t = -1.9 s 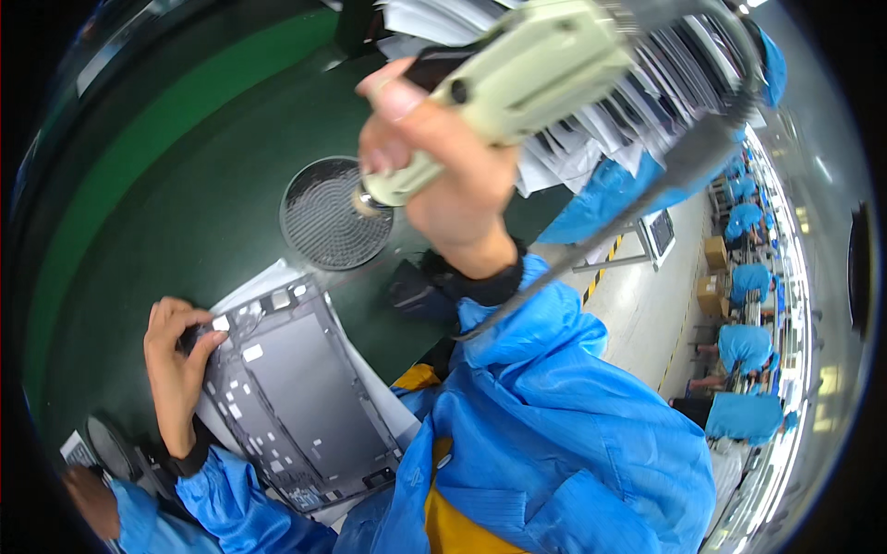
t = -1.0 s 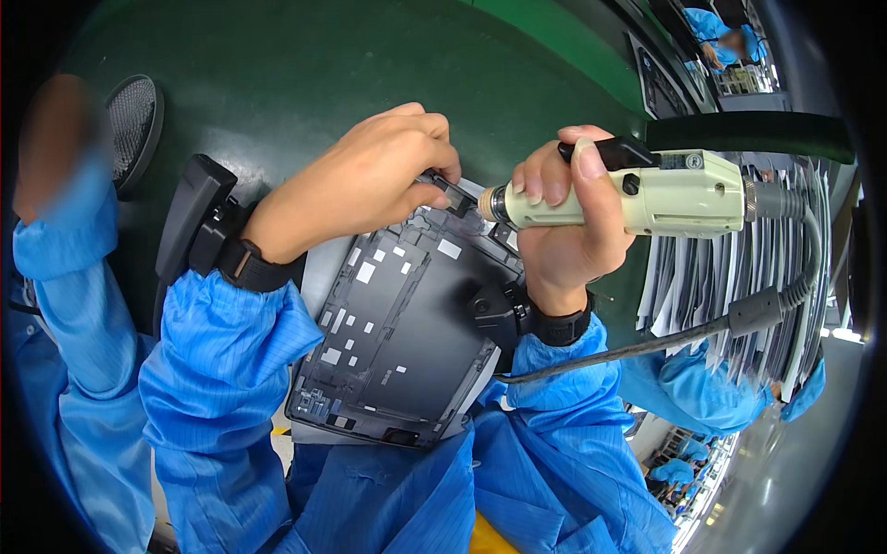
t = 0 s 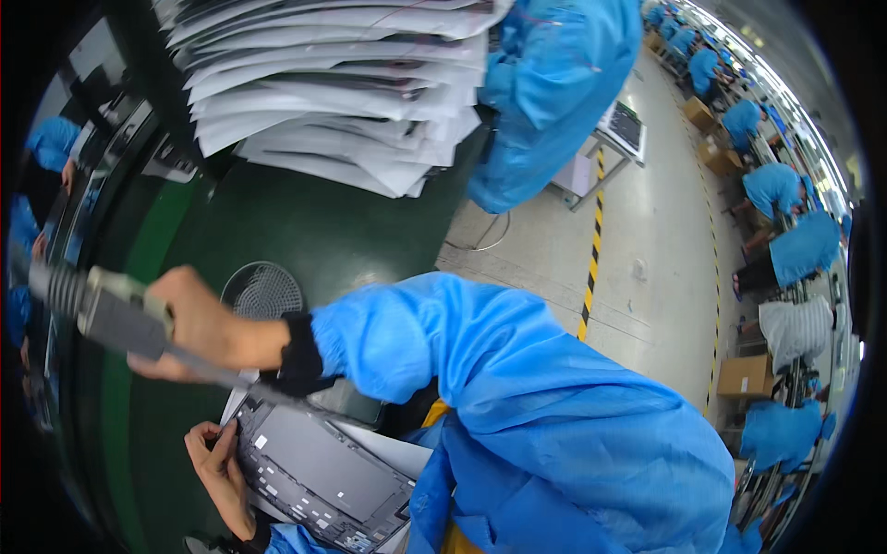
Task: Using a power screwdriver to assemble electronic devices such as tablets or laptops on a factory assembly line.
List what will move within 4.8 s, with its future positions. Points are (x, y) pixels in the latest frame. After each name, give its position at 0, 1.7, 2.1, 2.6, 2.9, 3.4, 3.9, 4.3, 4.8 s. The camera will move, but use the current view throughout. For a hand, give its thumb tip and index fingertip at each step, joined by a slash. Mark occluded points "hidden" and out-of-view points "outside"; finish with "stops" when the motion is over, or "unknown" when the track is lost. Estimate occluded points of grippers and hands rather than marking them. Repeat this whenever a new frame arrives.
cream electric screwdriver: (125, 316) (219, 216) (172, 247) (109, 281) (124, 386) (166, 395) (179, 401) (168, 390) (366, 248)
gray tablet shell on white sheet: (322, 471) (327, 463) (319, 470) (316, 458) (336, 479) (338, 446) (349, 448) (350, 451) (345, 441)
left hand: (231, 444)/(229, 423) (246, 446)/(244, 423) (238, 455)/(234, 428) (233, 436)/(222, 423) (235, 444)/(211, 422) (260, 436)/(229, 416) (263, 428)/(232, 413) (261, 421)/(230, 403) (252, 407)/(236, 411)
right hand: (146, 355)/(164, 339) (193, 263)/(204, 263) (186, 299)/(180, 268) (126, 348)/(131, 317) (167, 439)/(144, 431) (166, 415)/(163, 408) (178, 417)/(172, 409) (174, 426)/(178, 420) (349, 273)/(335, 268)

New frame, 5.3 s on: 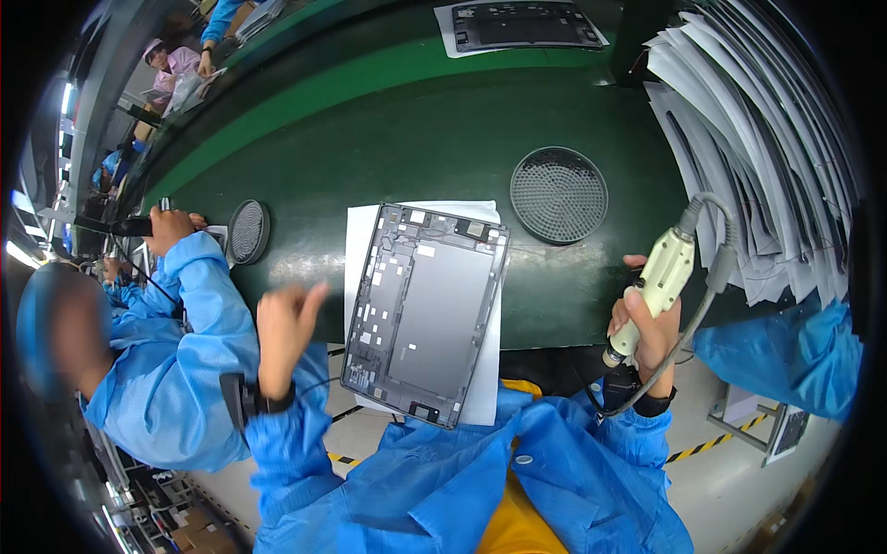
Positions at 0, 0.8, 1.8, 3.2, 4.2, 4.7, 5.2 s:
cream electric screwdriver: (656, 288) (650, 302) (650, 303) (640, 303) (692, 260) (641, 247) (638, 95)
gray tablet shell on white sheet: (425, 313) (355, 93) (257, 85) stops
gray tablet shell on white sheet: (524, 25) (524, 25) (481, 23) (444, 205) (433, 270) (445, 280) (443, 263)
left hand: (325, 288)/(304, 314) (297, 126)/(312, 130) (415, 77)/(416, 59) (447, 325)/(466, 269) (413, 191)/(399, 179) (424, 202)/(409, 189) (411, 201)/(398, 185)
right hand: (628, 291)/(629, 259) (624, 299)/(627, 270) (622, 304)/(630, 279) (610, 318)/(624, 276) (664, 253)/(670, 227) (588, 275)/(597, 215) (603, 77)/(578, 77)

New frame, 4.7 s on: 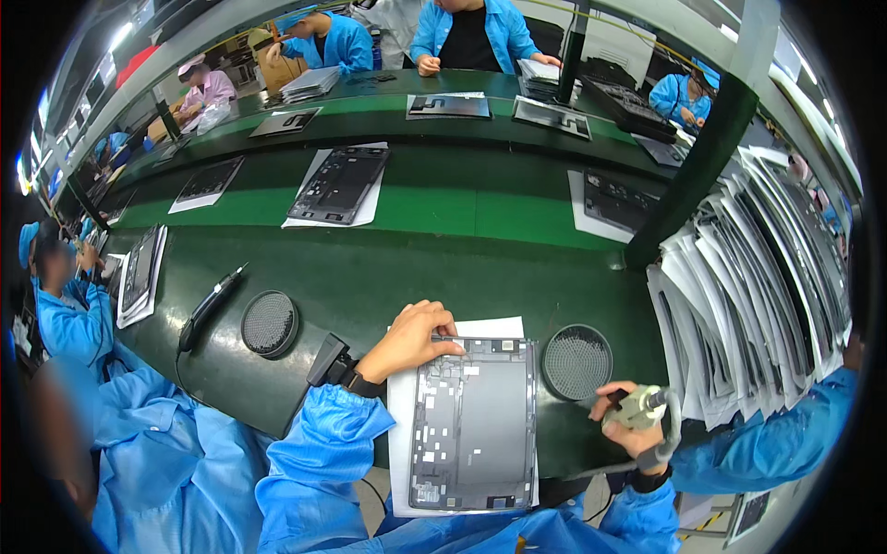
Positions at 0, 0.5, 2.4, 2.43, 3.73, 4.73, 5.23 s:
cream electric screwdriver: (638, 409) (662, 310) (643, 313) (646, 315) (514, 277) (646, 313) (630, 310)
gray tablet shell on white sheet: (473, 422) (493, 403) (473, 406) (475, 406) (476, 412) (492, 409) (486, 411)
right hand: (597, 429)/(608, 385) (644, 294)/(623, 288) (622, 292)/(601, 289) (626, 293)/(605, 287) (465, 294)/(464, 291) (617, 298)/(603, 294) (601, 300)/(588, 295)

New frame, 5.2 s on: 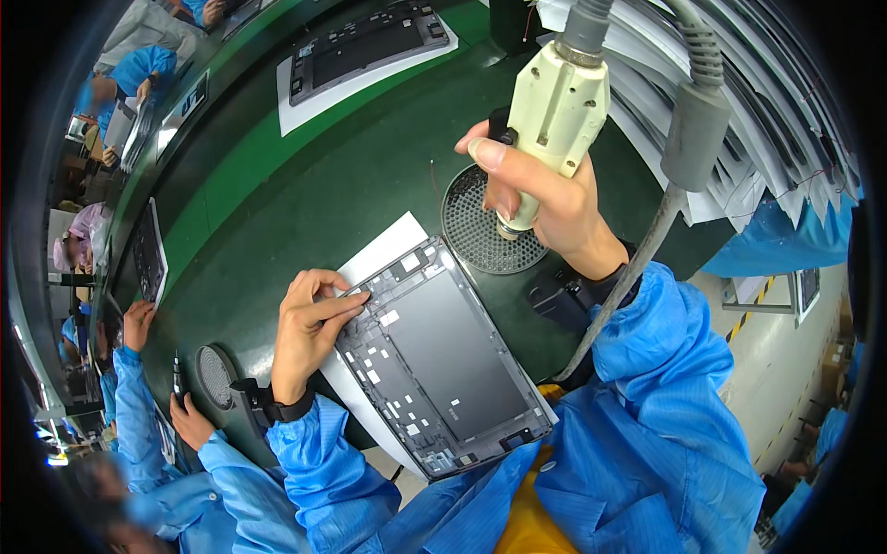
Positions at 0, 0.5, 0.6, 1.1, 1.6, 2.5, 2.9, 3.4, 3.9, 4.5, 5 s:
cream electric screwdriver: (550, 132) (559, 124) (576, 134) (373, 145) (300, 235) (279, 264) (563, 154) (680, 249) (640, 238) (643, 234) (634, 226)
gray tablet shell on white sheet: (439, 359) (440, 360) (440, 363) (446, 353) (441, 361) (447, 367) (445, 353) (437, 361) (207, 186) (181, 210) (181, 210)
gray tablet shell on white sheet: (367, 48) (367, 48) (367, 48) (367, 48) (367, 48) (367, 48) (367, 48) (367, 48) (367, 48) (367, 48) (261, 89)
right hand: (483, 145)/(464, 144) (488, 145)/(476, 138) (514, 147)/(495, 137) (314, 186)/(296, 170) (269, 260)/(268, 253) (259, 308)/(268, 303) (485, 163)/(432, 146) (667, 254)/(632, 230) (625, 245)/(617, 230) (627, 251)/(621, 236) (624, 251)/(615, 232)

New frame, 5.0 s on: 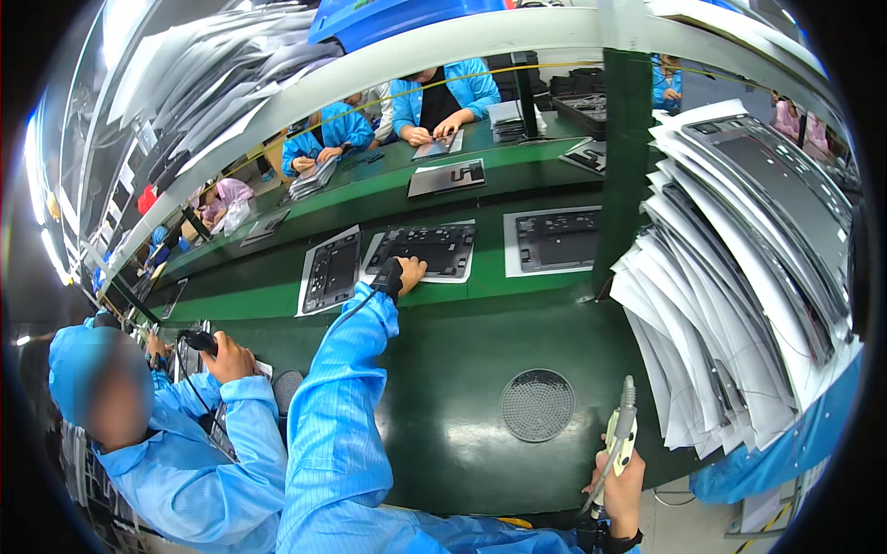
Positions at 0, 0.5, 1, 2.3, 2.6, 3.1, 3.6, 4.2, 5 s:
cream electric screwdriver: (618, 440) (617, 448) (617, 455) (553, 363) (547, 361) (539, 367) (482, 365) (434, 358) (420, 361)
gray tablet shell on white sheet: (423, 249) (436, 274) (416, 391) (418, 446) (421, 436) (420, 437) (410, 445) (409, 454) (409, 461)
left hand: (414, 276)/(419, 268) (418, 297)/(426, 287) (425, 425)/(429, 415) (423, 404)/(420, 391) (424, 404)/(422, 390) (423, 405)/(420, 390) (427, 400)/(427, 387) stops
right hand: (600, 455)/(604, 441) (598, 460)/(603, 443) (596, 464)/(603, 442) (533, 352)/(527, 347) (530, 354)/(523, 345) (528, 357)/(516, 356) (491, 351)/(468, 331) (428, 345)/(419, 342) (400, 362)/(409, 363)

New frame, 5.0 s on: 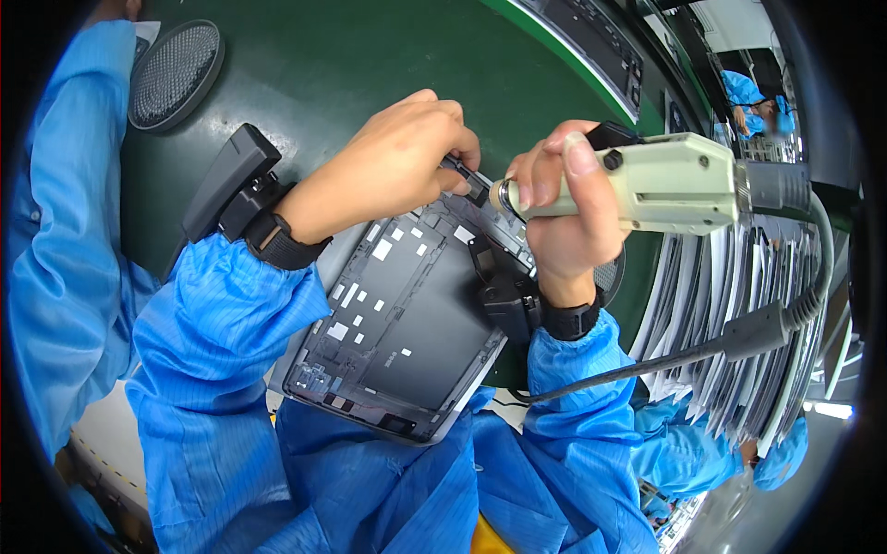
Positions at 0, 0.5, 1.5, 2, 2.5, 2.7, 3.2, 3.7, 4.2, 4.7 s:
cream electric screwdriver: (631, 187) (697, 299) (682, 298) (673, 212) (672, 180) (680, 175) (690, 199) (654, 339) (628, 344) (625, 343)
gray tablet shell on white sheet: (409, 312) (436, 305) (450, 296) (420, 298) (427, 307) (434, 308) (424, 301) (440, 305) stops
small black wired speaker module: (482, 255) (482, 255) (482, 255) (482, 255) (482, 255) (482, 255) (482, 255) (482, 255) (504, 246) (535, 219)
left hand: (456, 184)/(465, 162) (436, 187)/(475, 186) (440, 184)/(484, 174) (445, 195)/(462, 159) (482, 198)/(498, 157) (490, 194)/(508, 153) (462, 192)/(479, 153) (444, 271)/(467, 257) (468, 249)/(489, 234) (501, 213)/(519, 209)
right hand: (563, 142)/(552, 145) (704, 274)/(687, 235) (668, 263)/(658, 241) (642, 170)/(610, 109) (640, 140)/(608, 96) (645, 132)/(613, 96) (643, 153)/(636, 102) (654, 331)/(647, 306) (628, 339)/(622, 317) (629, 337)/(620, 317)

